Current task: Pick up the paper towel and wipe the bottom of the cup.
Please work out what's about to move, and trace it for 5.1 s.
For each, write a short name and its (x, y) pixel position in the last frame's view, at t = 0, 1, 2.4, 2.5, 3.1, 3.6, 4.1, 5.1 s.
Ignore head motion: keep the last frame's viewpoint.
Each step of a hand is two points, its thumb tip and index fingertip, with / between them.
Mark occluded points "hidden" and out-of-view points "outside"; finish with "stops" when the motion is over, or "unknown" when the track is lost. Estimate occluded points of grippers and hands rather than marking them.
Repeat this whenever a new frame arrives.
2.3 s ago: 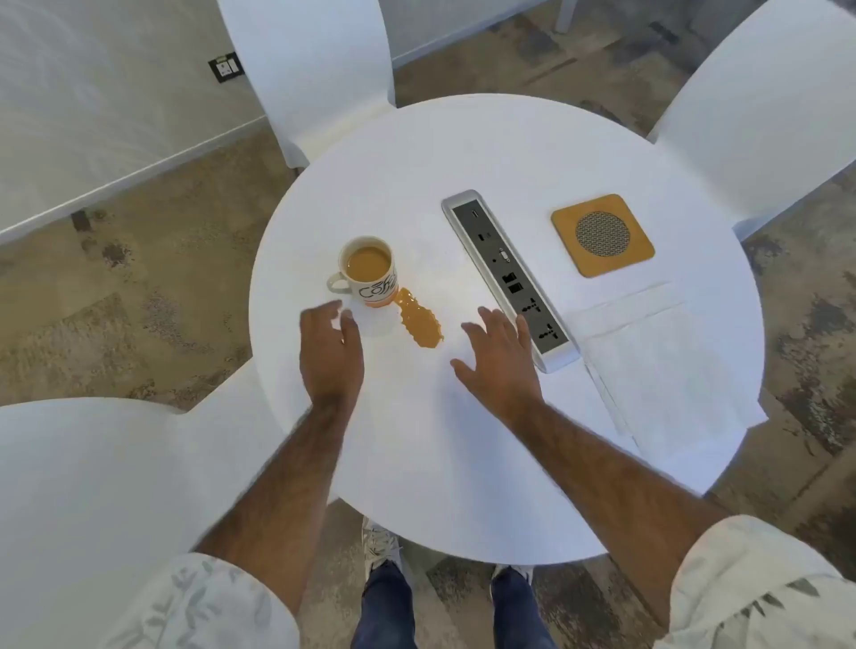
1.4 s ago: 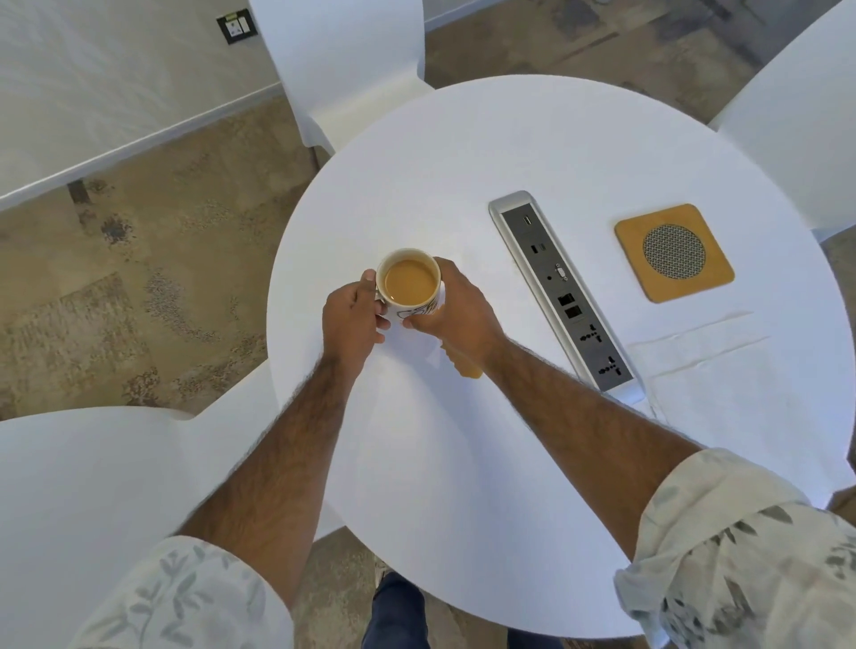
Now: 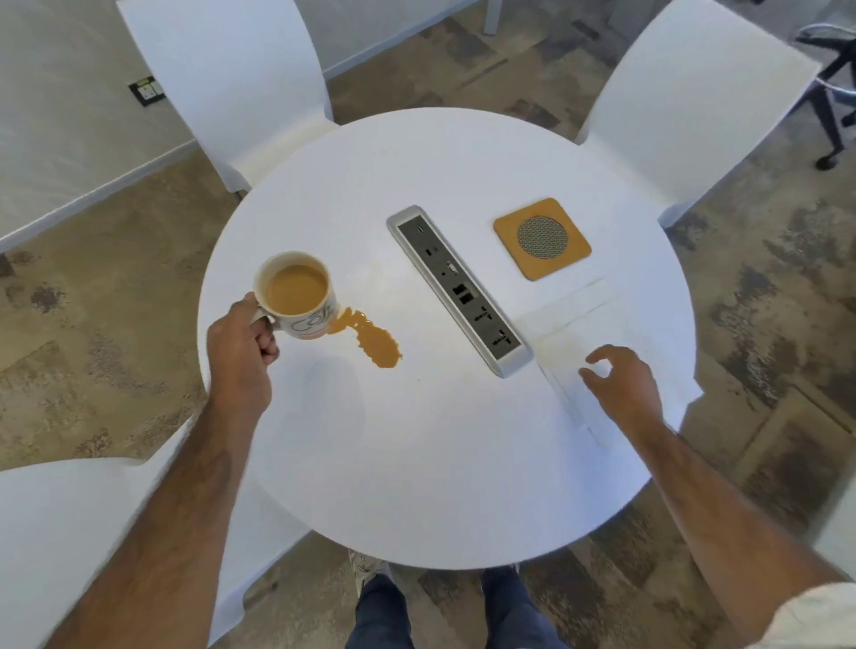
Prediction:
white coffee mug with lettering: (297, 294) (324, 303) (405, 295) (405, 293) (388, 270) (371, 261) (363, 264) (393, 298)
white paper towel: (609, 361) (626, 358) (441, 342) (419, 372) (441, 321) (394, 355) (448, 328) (449, 319)
left hand: (256, 299)/(254, 320) (285, 308)/(277, 334) (349, 272)/(389, 288) (347, 271)/(391, 287) (327, 254)/(373, 261) (310, 252)/(350, 254) (300, 252)/(346, 257) (329, 267)/(379, 280)
right hand: (580, 374)/(584, 365) (576, 353)/(581, 370) (442, 244)/(404, 258) (437, 238)/(405, 264) (422, 261)/(395, 260) (391, 293)/(355, 287) (471, 325)/(484, 321) (392, 182)/(347, 260)

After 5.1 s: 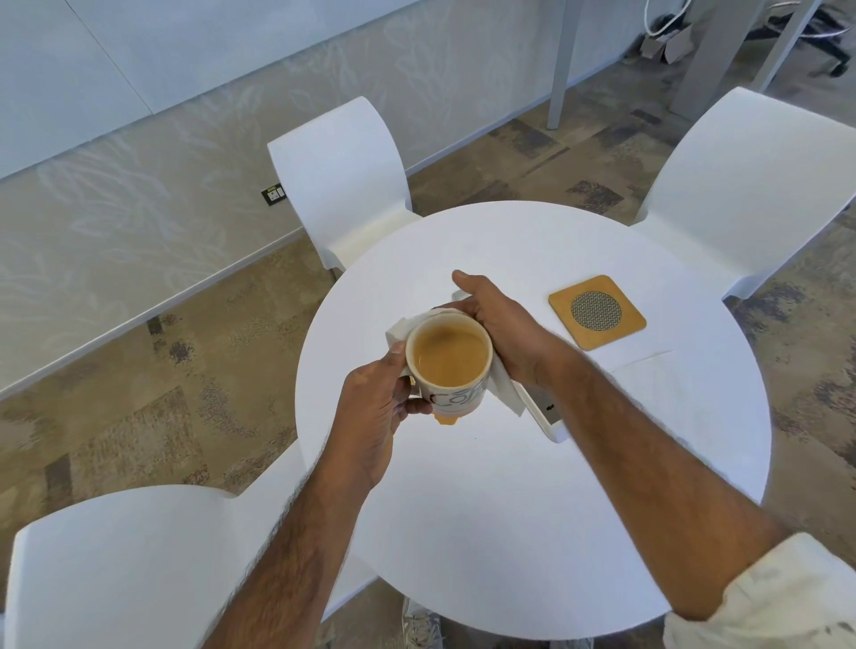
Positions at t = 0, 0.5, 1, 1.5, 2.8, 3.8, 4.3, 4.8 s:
white coffee mug with lettering: (449, 363) (447, 363) (436, 356) (430, 348) (417, 342) (402, 335) (388, 346) (404, 344)
white paper towel: (498, 381) (497, 394) (478, 382) (473, 355) (443, 364) (416, 371) (451, 355) (455, 331)
left hand: (405, 339)/(440, 350) (401, 342)/(438, 354) (390, 343)/(423, 354) (384, 336)/(415, 345) (377, 337)/(406, 348) (363, 326)/(387, 334) (347, 338)/(375, 358) (361, 335)/(389, 360)
right hand: (453, 279)/(419, 334) (446, 298)/(431, 343) (474, 338)/(459, 337) (471, 316)/(457, 296) (476, 324)/(469, 313) (416, 384)/(444, 319) (491, 366)/(474, 335) (449, 360)/(456, 318)

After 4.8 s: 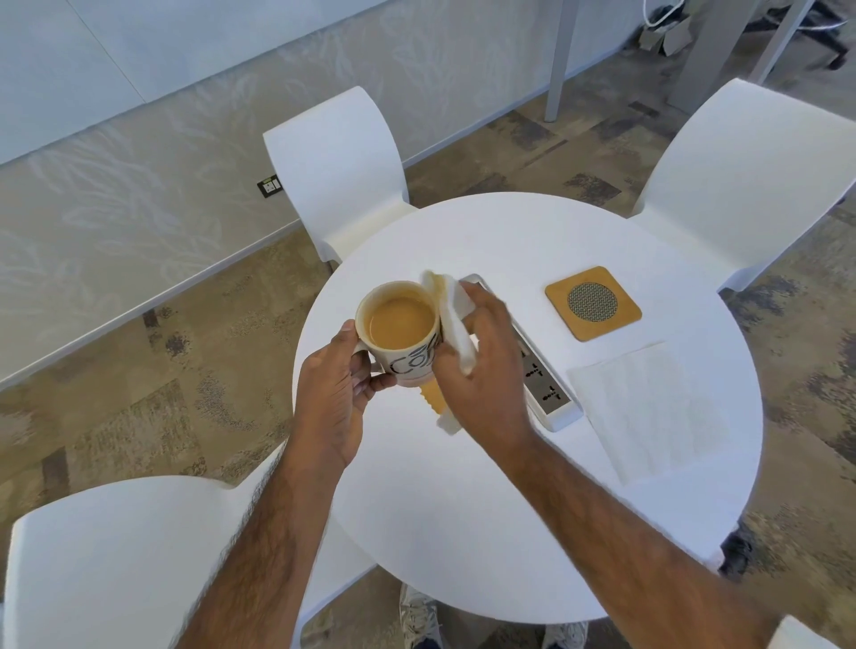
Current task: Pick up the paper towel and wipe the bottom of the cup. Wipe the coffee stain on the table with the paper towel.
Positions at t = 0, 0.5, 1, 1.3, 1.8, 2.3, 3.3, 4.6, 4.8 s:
white coffee mug with lettering: (401, 331) (403, 331) (401, 336) (400, 340) (397, 336) (381, 324) (354, 323) (366, 319) (366, 320)
white paper towel: (452, 318) (443, 336) (448, 353) (443, 356) (443, 347) (420, 365) (468, 323) (395, 361) (395, 375)
left hand: (359, 322)/(386, 346) (360, 320)/(390, 351) (358, 327)/(387, 356) (357, 329)/(390, 346) (355, 328)/(379, 334) (341, 320)/(359, 330) (324, 322)/(336, 332) (346, 322)/(351, 324) (346, 323)/(349, 325)
right hand: (446, 347)/(453, 305) (445, 287)/(416, 287) (419, 299)/(407, 323) (450, 309)/(414, 320) (442, 333)/(415, 327) (424, 356)/(398, 352) (482, 319)/(488, 323) (412, 354)/(404, 352) (414, 374)/(398, 365)

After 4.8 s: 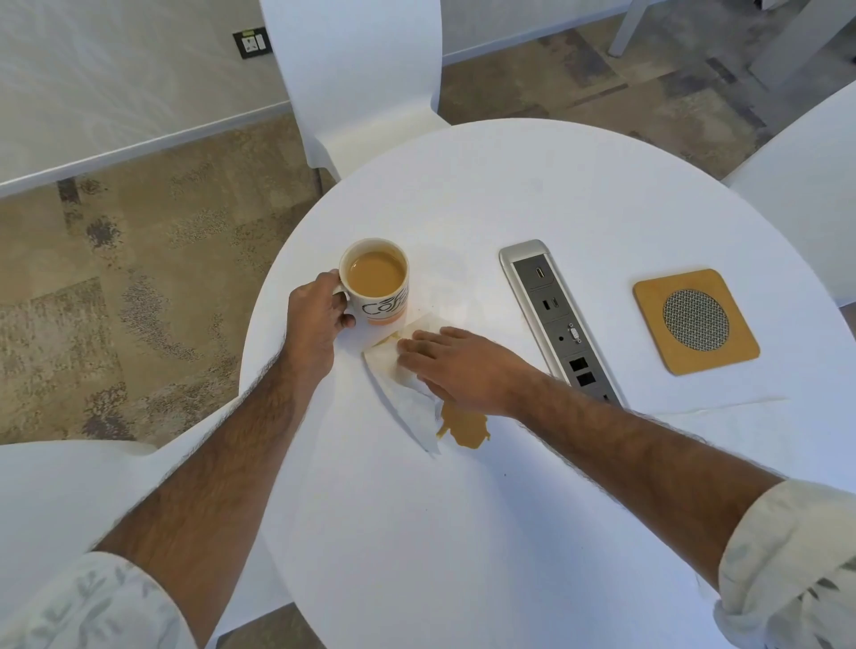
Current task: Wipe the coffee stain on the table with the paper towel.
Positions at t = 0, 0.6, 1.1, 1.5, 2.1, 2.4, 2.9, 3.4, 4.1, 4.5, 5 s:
white paper towel: (404, 372) (418, 372) (422, 375) (443, 401) (442, 416) (438, 409) (436, 402) (447, 397) (456, 384) (458, 365) (457, 410)
left hand: (343, 280)/(348, 285) (416, 395)/(407, 369) (412, 428)/(417, 408) (420, 413)/(435, 396) (372, 438)/(366, 399) (369, 437)/(364, 398) stops
right hand: (433, 377)/(410, 358) (443, 411)/(429, 376) (455, 403)/(444, 373) (450, 435)/(441, 364) (454, 408)/(448, 383) (452, 451)/(456, 402) (442, 437)/(457, 403) (473, 384)/(468, 381) (473, 397)/(470, 388) (484, 373)/(452, 357) (471, 448)/(473, 435)

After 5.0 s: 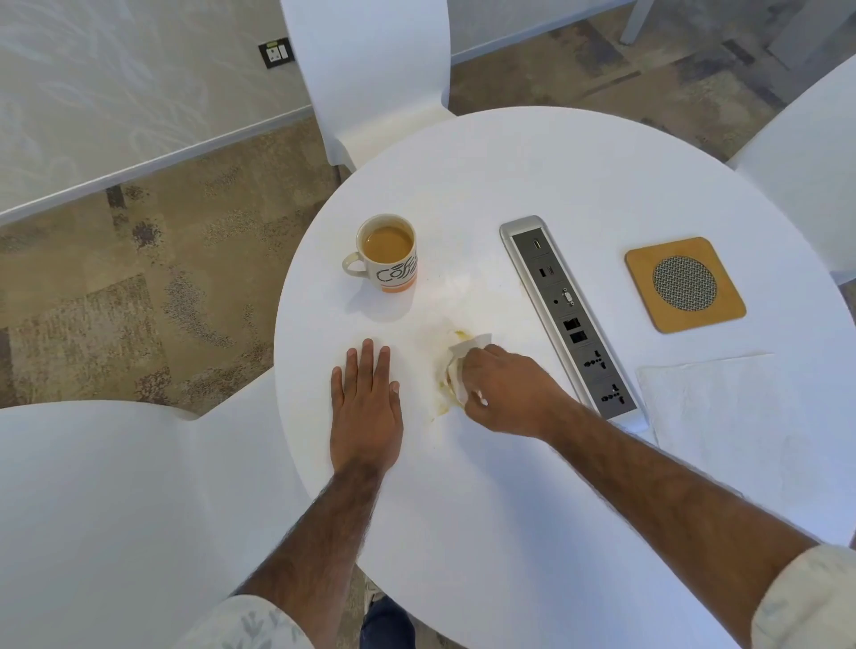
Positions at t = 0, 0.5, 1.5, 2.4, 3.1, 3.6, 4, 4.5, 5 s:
white paper towel: (461, 365) (464, 367) (482, 382) (551, 491) (585, 489) stops
white paper towel: (722, 426) (722, 426) (722, 426) (722, 426) (722, 426) (738, 396) (496, 364) (485, 359) (481, 362)
left hand: (387, 384)/(378, 349) (387, 384)/(379, 349) (390, 383)/(380, 349) (386, 386)/(378, 352) (385, 386)/(378, 352) (386, 386)/(378, 352) (384, 386)/(379, 350) (365, 387)/(358, 352) (368, 381)/(352, 351)
right hand: (472, 393)/(475, 383) (479, 369)/(465, 358) (501, 406)/(489, 392) (550, 482)/(553, 476) (674, 424)/(746, 398) (740, 414)/(758, 379) (480, 378)/(491, 336) (436, 368)/(477, 326) (453, 362)/(474, 322)

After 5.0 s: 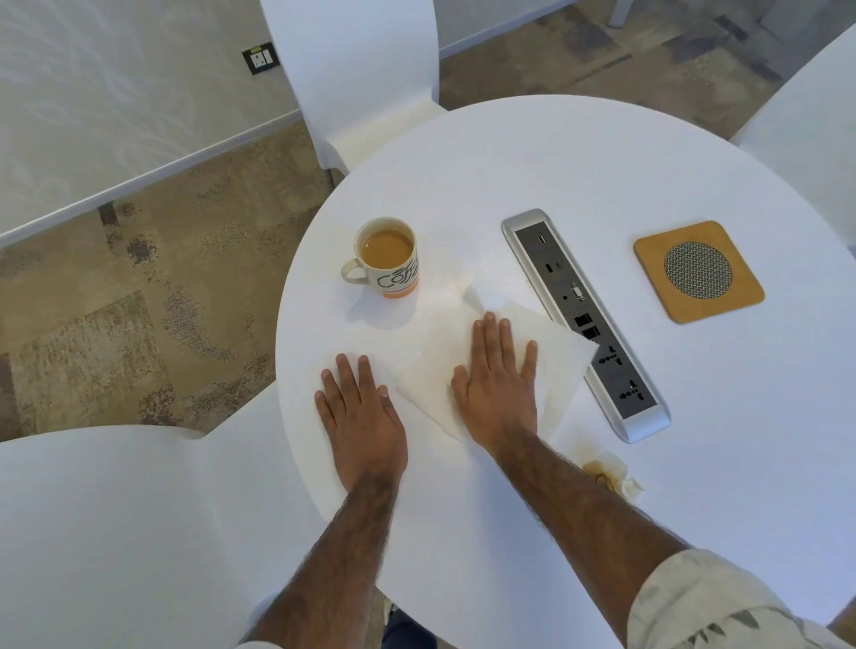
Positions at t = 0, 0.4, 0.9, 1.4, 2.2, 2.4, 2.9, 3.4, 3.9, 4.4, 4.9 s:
white paper towel: (492, 368) (474, 387) (491, 348) (513, 328) (488, 387) (477, 402) (486, 380) (468, 373) (432, 438) (462, 346) (480, 470)
right hand: (462, 367)/(482, 324) (427, 404)/(438, 357) (474, 351)/(468, 339) (489, 321)/(512, 284) (440, 387)/(480, 336) (435, 412)/(456, 356) (489, 356)/(488, 341) (460, 393)/(481, 351) (427, 470)/(441, 415) (439, 372)/(469, 329) (485, 482)/(480, 425)

